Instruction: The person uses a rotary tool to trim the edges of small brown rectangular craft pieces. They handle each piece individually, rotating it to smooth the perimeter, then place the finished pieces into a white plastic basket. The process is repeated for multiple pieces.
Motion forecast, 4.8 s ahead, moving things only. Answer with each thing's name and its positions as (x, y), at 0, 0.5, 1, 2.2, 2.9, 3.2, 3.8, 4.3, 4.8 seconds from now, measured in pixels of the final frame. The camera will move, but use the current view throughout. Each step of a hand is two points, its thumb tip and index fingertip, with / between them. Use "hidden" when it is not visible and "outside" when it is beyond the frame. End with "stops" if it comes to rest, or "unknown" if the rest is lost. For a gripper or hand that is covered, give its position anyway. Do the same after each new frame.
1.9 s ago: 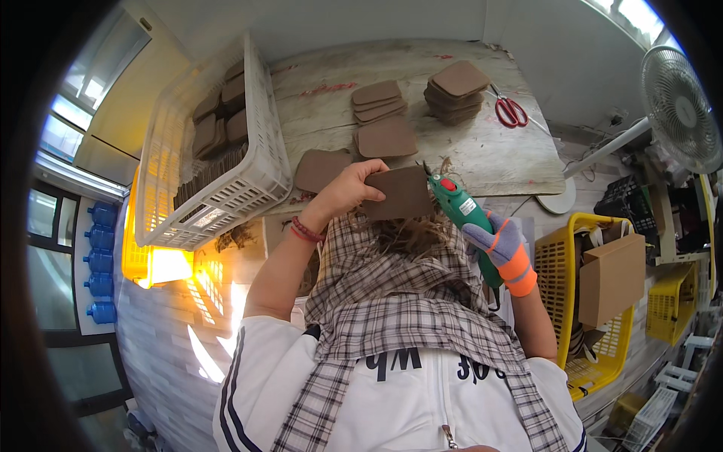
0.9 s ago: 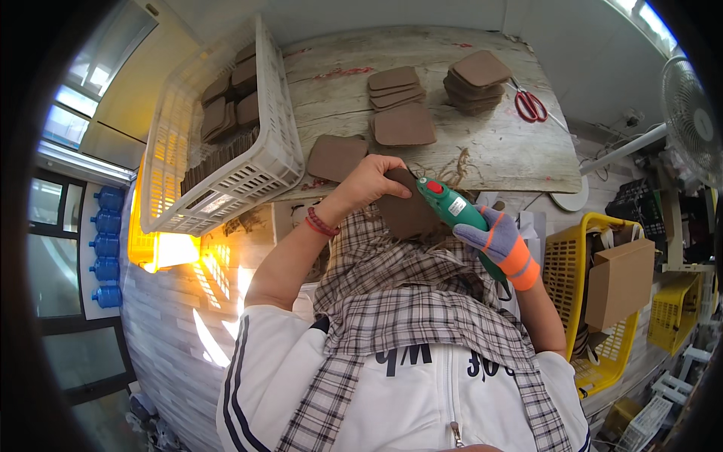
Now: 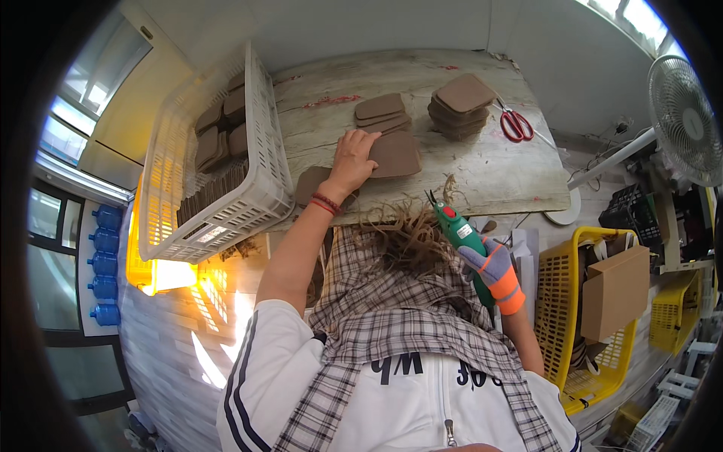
green electric cutter: (462, 236) (467, 236) (468, 217) (486, 231) (465, 234) (458, 242) (449, 245) (457, 225) (453, 222)
brown rectangular piece: (394, 155) (393, 159) (399, 139) (417, 185) (393, 214) (379, 211) (397, 233) (381, 182) (390, 164)
left hand: (377, 163)/(379, 138) (379, 161)/(373, 144) (397, 149)/(388, 137) (404, 193)/(411, 169) (383, 212)/(385, 195) (371, 202)/(374, 187) (393, 223)/(406, 190) (379, 185)/(375, 168) (397, 173)/(385, 161)
right hand: (460, 251)/(463, 247) (464, 250)/(465, 247) (463, 232)/(469, 228) (483, 251)/(487, 242) (465, 253)/(467, 246) (460, 260)/(461, 256) (450, 263)/(455, 254) (452, 239)/(455, 235) (447, 237)/(453, 236)

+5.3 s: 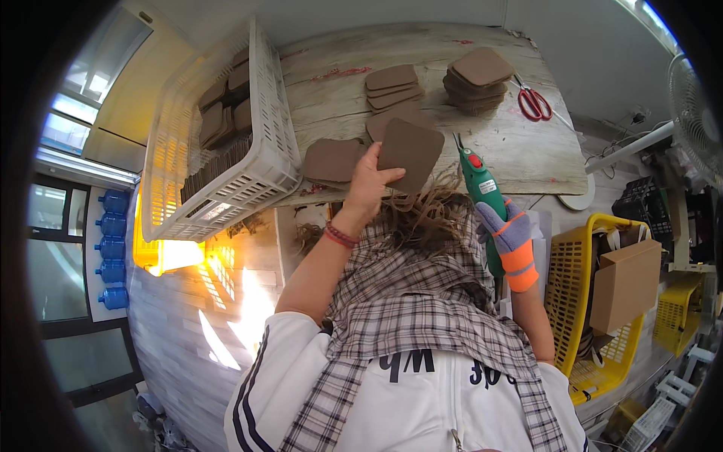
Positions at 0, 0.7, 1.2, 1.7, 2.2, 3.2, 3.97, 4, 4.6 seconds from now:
green electric cutter: (485, 191) (485, 203) (483, 199) (488, 192) (502, 184) (484, 213) (469, 224) (469, 224) (449, 220)
brown rectangular piece: (409, 156) (329, 161) stops
brown rectangular piece: (391, 120) (404, 124) (415, 115) (434, 112) (459, 143) (433, 190) (395, 189) (396, 190) (405, 224)
left hand: (403, 168)/(399, 145) (387, 138)/(376, 115) (406, 129)/(396, 121) (434, 127)/(421, 111) (456, 160)/(450, 141) (414, 195)/(424, 173) (389, 172)/(387, 163) (390, 173)/(388, 164) (404, 209)/(409, 197)
right hand: (478, 206)/(483, 205) (480, 215)/(483, 214) (477, 212)/(482, 210) (479, 207)/(484, 206) (495, 198)/(497, 199) (480, 231)/(486, 221) (472, 243)/(473, 238) (471, 243)/(473, 238) (451, 238)/(454, 230)

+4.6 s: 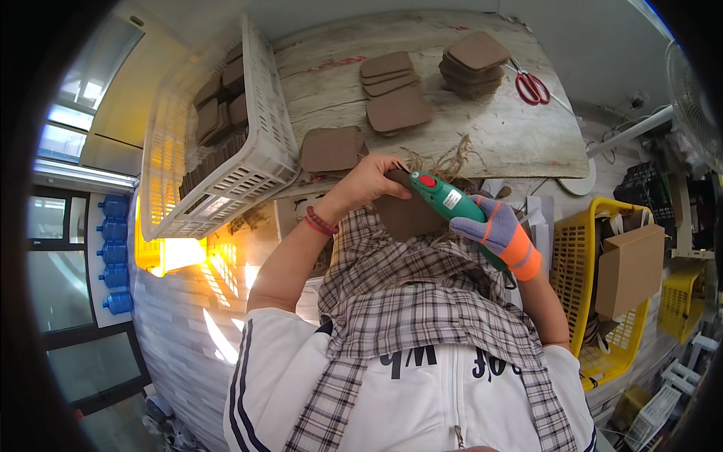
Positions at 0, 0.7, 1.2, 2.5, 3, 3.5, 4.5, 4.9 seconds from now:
green electric cutter: (452, 203) (481, 203) (484, 196) (509, 176) (487, 197) (480, 204) (458, 195) (481, 199)
brown rectangular piece: (407, 207) (325, 146) (325, 146) (325, 146) (325, 146) (325, 146) hidden hidden
brown rectangular piece: (399, 110) (399, 110) (410, 97) (448, 140) (429, 173) (403, 174) (342, 154) (329, 143)
left hand: (405, 193)/(411, 181) (380, 117)/(381, 91) (397, 112)/(387, 103) (437, 155)/(436, 134) (412, 182)/(422, 161) (390, 162)/(387, 150) (330, 142)/(330, 127) (367, 117)/(366, 88)
right hand: (454, 221)/(457, 214) (478, 219)/(481, 215) (480, 210)/(484, 208) (504, 194)/(505, 192) (485, 217)/(490, 206) (482, 224)/(483, 220) (458, 215)/(464, 202) (479, 216)/(481, 210)

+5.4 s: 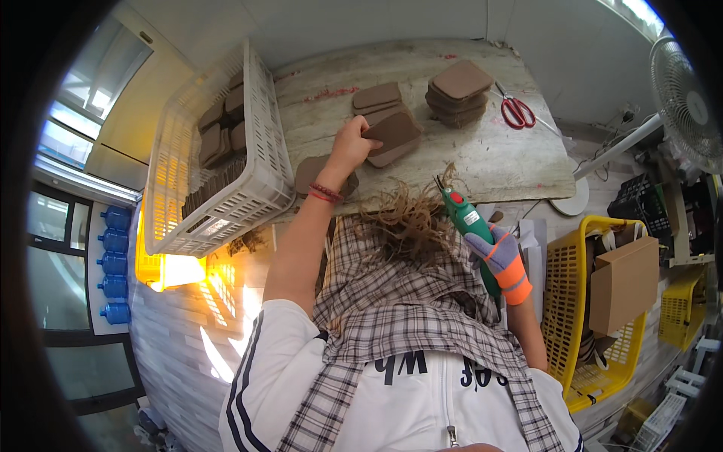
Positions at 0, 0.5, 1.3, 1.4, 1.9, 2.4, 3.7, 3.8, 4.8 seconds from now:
green electric cutter: (470, 221) (476, 206) (493, 201) (490, 208) (467, 223) (464, 224) (460, 222) (461, 223) (470, 222)
brown rectangular piece: (390, 133) (407, 128) (433, 172) (426, 171) (408, 200) (387, 200) (321, 171) stops
brown rectangular piece: (390, 155) (390, 155) (390, 155) (390, 155) (390, 155) (390, 155) (390, 155) (390, 155) (405, 149)
left hand: (377, 145)/(370, 131) (414, 142)/(405, 125) (429, 187)/(429, 166) (419, 184)/(420, 162) (396, 207)/(408, 188) (379, 190)/(376, 177) (314, 154)/(309, 137) (319, 152)/(315, 133) (403, 158)/(389, 149)
right hand: (467, 236)/(470, 234) (468, 221)/(474, 218) (485, 218)/(489, 214) (486, 226)/(489, 220) (465, 242)/(473, 231) (464, 243)/(466, 239) (459, 240)/(463, 235) (461, 241)/(465, 236) (467, 235)/(470, 234)

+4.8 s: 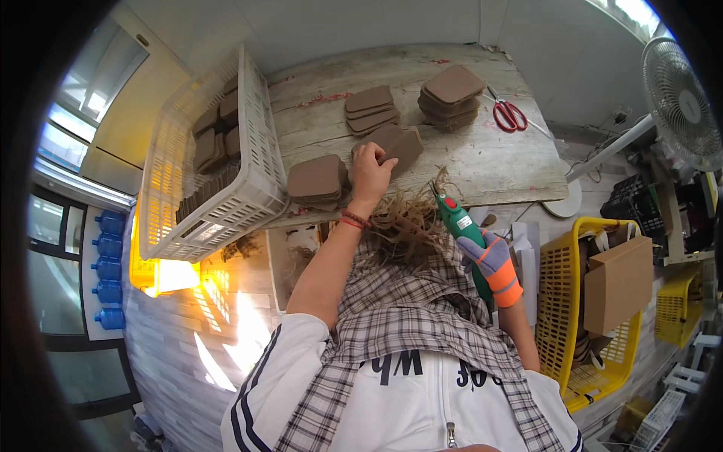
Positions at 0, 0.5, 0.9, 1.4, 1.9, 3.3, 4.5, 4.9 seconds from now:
green electric cutter: (463, 226) (471, 208) (479, 200) (494, 202) (473, 225) (433, 237) (467, 228) (471, 213)
brown rectangular piece: (398, 154) (411, 134) (433, 148) (436, 164) (414, 196) (389, 237) (314, 168) (314, 168)
brown rectangular piece: (378, 137) (378, 137) (378, 137) (378, 137) (378, 137) (378, 137) (403, 151) (420, 140)
left hand: (396, 163)/(383, 154) (414, 147)/(401, 136) (436, 162)/(428, 147) (430, 180)/(426, 159) (405, 204)/(411, 184) (391, 229)/(397, 206) (397, 161)/(386, 146) (419, 152)/(412, 142)
right hand: (460, 239)/(463, 238) (464, 221)/(467, 221) (471, 215)/(472, 215) (487, 218)/(490, 219) (470, 245)/(477, 235) (434, 254)/(441, 247) (464, 241)/(466, 239) (463, 227)/(468, 224)

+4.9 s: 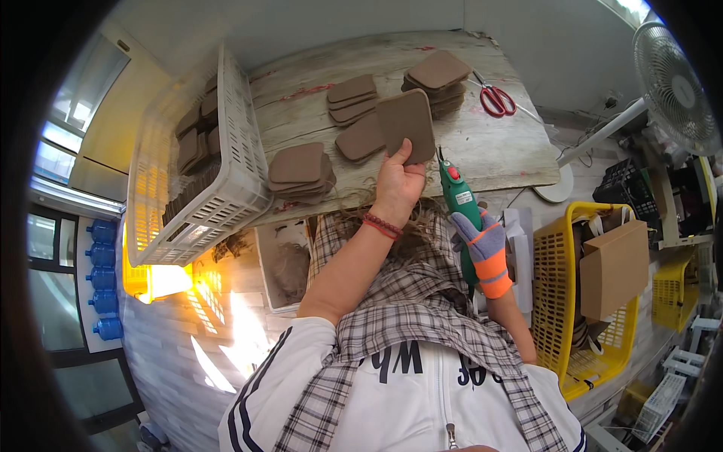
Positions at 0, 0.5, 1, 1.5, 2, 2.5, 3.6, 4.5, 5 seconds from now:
green electric cutter: (462, 201) (479, 188) (484, 205) (462, 214) (455, 226) (442, 234) (448, 224) (458, 205) (463, 196)
brown rectangular piece: (406, 128) (436, 151) (415, 158) (405, 190) (383, 203) (380, 214) (294, 167) stops
brown rectangular piece: (360, 138) (360, 138) (360, 138) (360, 138) (360, 138) (360, 138) (360, 138) (387, 132) (409, 141)
left hand: (405, 140)/(398, 131) (434, 164)/(431, 151) (405, 169)/(404, 151) (394, 196)/(398, 177) (372, 195)/(373, 182) (378, 201)/(378, 191) (326, 140)/(324, 119) (389, 141)/(382, 132) (415, 155)/(406, 140)
right hand: (454, 216)/(459, 214) (470, 203)/(473, 203) (478, 222)/(481, 218) (459, 232)/(465, 222) (458, 243)/(459, 241) (444, 251)/(449, 246) (446, 240)/(450, 236) (453, 221)/(457, 220) (456, 210)/(461, 208)

